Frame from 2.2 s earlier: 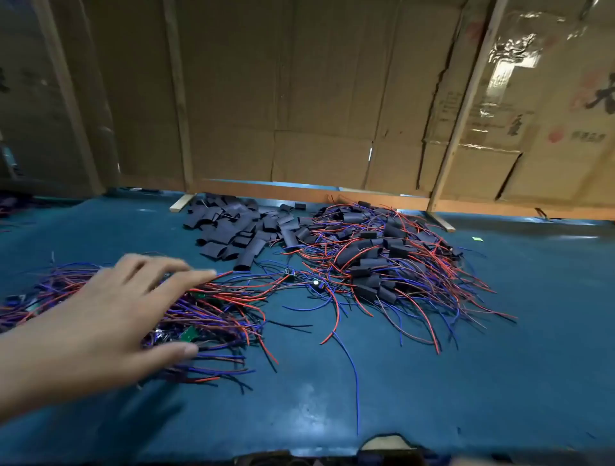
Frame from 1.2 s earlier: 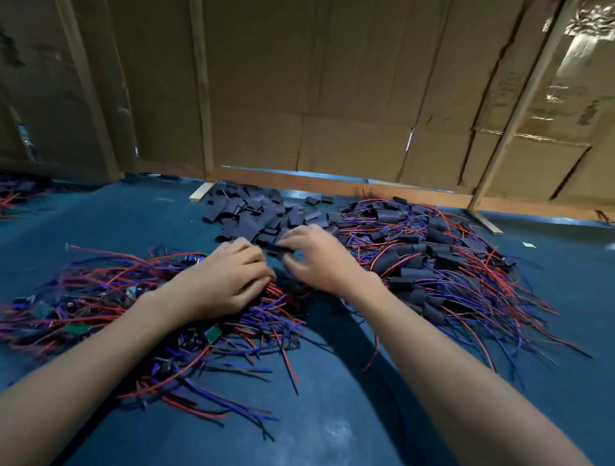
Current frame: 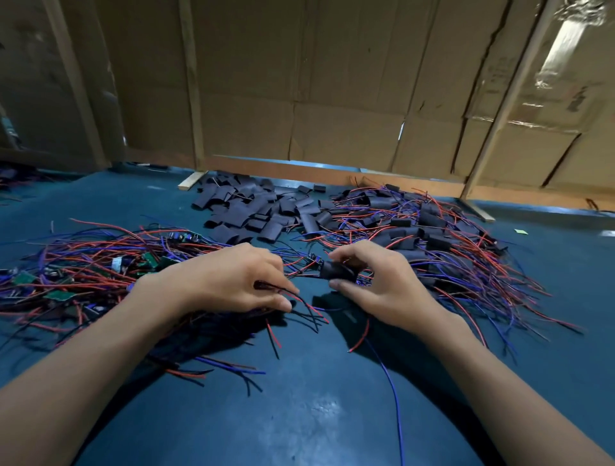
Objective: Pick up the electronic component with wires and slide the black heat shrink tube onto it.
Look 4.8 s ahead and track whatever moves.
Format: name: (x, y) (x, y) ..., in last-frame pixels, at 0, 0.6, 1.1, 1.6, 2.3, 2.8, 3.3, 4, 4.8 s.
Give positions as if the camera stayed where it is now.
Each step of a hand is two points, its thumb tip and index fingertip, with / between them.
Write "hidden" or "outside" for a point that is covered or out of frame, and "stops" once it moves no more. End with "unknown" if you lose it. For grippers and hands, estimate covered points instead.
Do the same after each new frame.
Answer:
black heat shrink tube: (337, 272) (347, 254) (345, 260) (341, 260) (362, 264) (354, 275) (353, 273) (353, 271) (443, 240)
small circuit board with wires: (286, 298) (306, 269) (296, 248) (298, 250) (299, 266) (316, 265) (319, 265) (331, 271) (443, 240)
left hand: (295, 305)/(304, 290) (319, 270)/(315, 268) (300, 233)/(301, 255) (304, 245)/(303, 245) (318, 279)/(320, 260) (333, 277)/(331, 274) (317, 274)/(315, 255) (328, 272)/(330, 266) (258, 256)/(256, 260)
right hand: (333, 283)/(333, 259) (344, 264)/(344, 235) (341, 271)/(340, 241) (335, 272)/(335, 243) (353, 265)/(351, 254) (347, 286)/(347, 253) (348, 284)/(346, 252) (346, 280)/(341, 237) (439, 246)/(438, 233)

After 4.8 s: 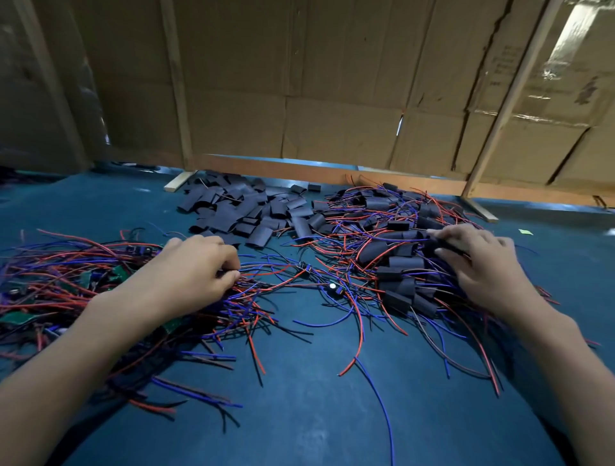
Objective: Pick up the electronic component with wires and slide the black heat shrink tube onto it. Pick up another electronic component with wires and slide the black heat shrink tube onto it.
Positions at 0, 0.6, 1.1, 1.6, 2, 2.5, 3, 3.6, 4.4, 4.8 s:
black heat shrink tube: hidden hidden hidden hidden hidden (264, 230) (279, 216) (294, 252) (296, 258) (320, 284)
small circuit board with wires: hidden (313, 279) (325, 279) (328, 285) (374, 296) (390, 292) (415, 273) (417, 248) (406, 269) (352, 286)
left hand: (243, 267)/(240, 270) (307, 282)/(322, 268) (290, 279)/(288, 274) (303, 276)/(304, 276) (269, 233)/(278, 247) (277, 236)/(247, 238) (285, 227)/(290, 211) (309, 270)/(294, 259) (321, 278)/(292, 265) (326, 276)/(306, 273)
right hand: (439, 252)/(438, 239) (326, 310)/(322, 268) (372, 279)/(362, 276) (330, 310)/(327, 276) (347, 316)/(334, 292) (374, 301)/(357, 293) (391, 273)/(381, 258) (401, 253)/(401, 242) (385, 267)/(381, 262) (345, 289)/(343, 277)

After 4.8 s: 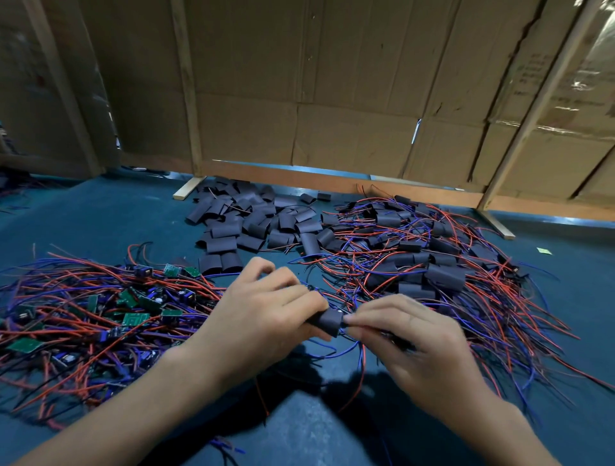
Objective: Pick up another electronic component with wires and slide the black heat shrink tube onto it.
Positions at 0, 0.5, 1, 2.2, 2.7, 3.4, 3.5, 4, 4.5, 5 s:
black heat shrink tube: (327, 322) (310, 304) (331, 326) (448, 263) stops
small circuit board with wires: (360, 327) (382, 330) (352, 326) hidden hidden hidden hidden hidden hidden hidden
black heat shrink tube: hidden hidden hidden (238, 262) (239, 242) (289, 281) (291, 285) (321, 296) (324, 296) (324, 305)
small circuit board with wires: hidden hidden hidden hidden hidden (410, 314) (410, 313) (449, 297) stops
left hand: (333, 315)/(312, 305) (314, 295)/(298, 296) (339, 334)/(312, 310) (239, 263)/(220, 259) (244, 258)/(255, 211) (287, 296)/(307, 261) (292, 301)/(311, 263) (311, 316)/(329, 272) (314, 316)/(331, 269) (314, 324)/(335, 276)
right hand: (352, 329)/(351, 315) (370, 337)/(376, 331) (347, 334)/(355, 328) (308, 369)/(309, 320) (436, 308)/(415, 298) (379, 308)/(370, 310) (379, 312)/(372, 316) (417, 285)/(403, 295) (427, 287)/(413, 306) (431, 279)/(418, 301)

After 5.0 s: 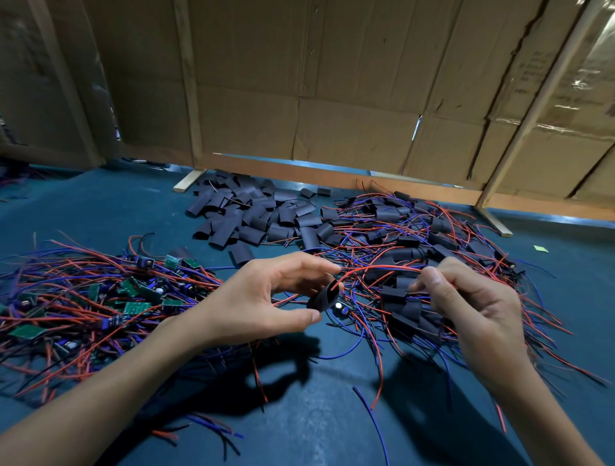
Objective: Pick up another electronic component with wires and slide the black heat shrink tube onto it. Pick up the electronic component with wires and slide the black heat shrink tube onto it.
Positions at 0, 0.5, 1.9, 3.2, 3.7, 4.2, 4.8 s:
black heat shrink tube: (324, 296) (324, 307) (464, 275) hidden (428, 286) stops
small circuit board with wires: (446, 288) (382, 310) (466, 277) hidden hidden hidden hidden
black heat shrink tube: hidden hidden hidden (420, 272) (361, 302) (315, 352) (321, 347)
small circuit board with wires: hidden hidden (245, 254) (320, 253) (277, 229) (271, 218) (276, 215)
left hand: (314, 314)/(334, 268) (324, 311)/(344, 295) (249, 262)/(251, 247) (326, 267)/(319, 252) (279, 224)/(285, 219) (271, 218)/(297, 206) (278, 212)/(305, 203)
right hand: (429, 271)/(415, 293) (357, 319)/(350, 282) (459, 274)/(456, 267) (405, 281)/(417, 253) (354, 323)/(358, 279) (310, 367)/(308, 311) (317, 353)/(311, 296)

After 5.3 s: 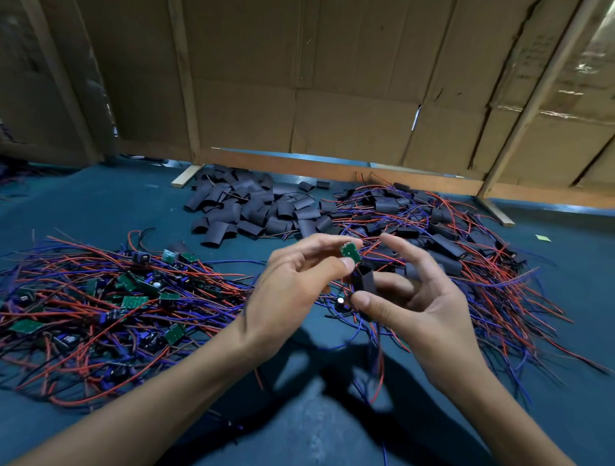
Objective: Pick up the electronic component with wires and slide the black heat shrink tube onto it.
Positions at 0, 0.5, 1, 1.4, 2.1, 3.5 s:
black heat shrink tube: (363, 282) (379, 282) (375, 284) (402, 276) (472, 273) hidden
small circuit board with wires: (351, 253) (352, 265) (357, 276) (386, 271) (472, 273) hidden
small circuit board with wires: (341, 303) (341, 303) (341, 303) (341, 303) (341, 303) (433, 246)
left hand: (348, 261)/(364, 248) (352, 273)/(360, 274) (355, 265)/(353, 268) (361, 297)/(385, 273) (228, 235)/(239, 228) (339, 296)/(344, 271)
right hand: (356, 304)/(382, 234) (365, 298)/(399, 231) (361, 301)/(392, 235) (388, 284)/(409, 235) (461, 267)/(481, 212) (429, 254)/(431, 235)

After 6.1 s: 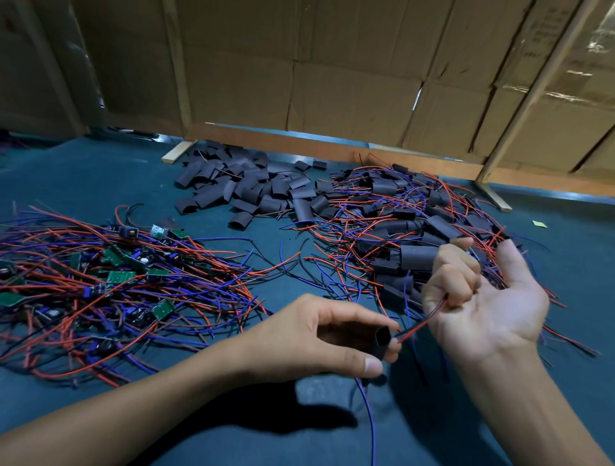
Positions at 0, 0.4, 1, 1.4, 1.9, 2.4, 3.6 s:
black heat shrink tube: (381, 342) (380, 389) (385, 361) (393, 351) (345, 284) (331, 267) (421, 255)
small circuit board with wires: hidden (461, 258) (459, 255) (462, 248) (376, 267) (358, 258) (421, 255)
left hand: (369, 366)/(389, 328) (376, 380)/(415, 367) (390, 379)/(409, 286) (384, 370)/(397, 267) (358, 302)/(349, 222) (340, 282)/(334, 213) (248, 224)/(235, 216)

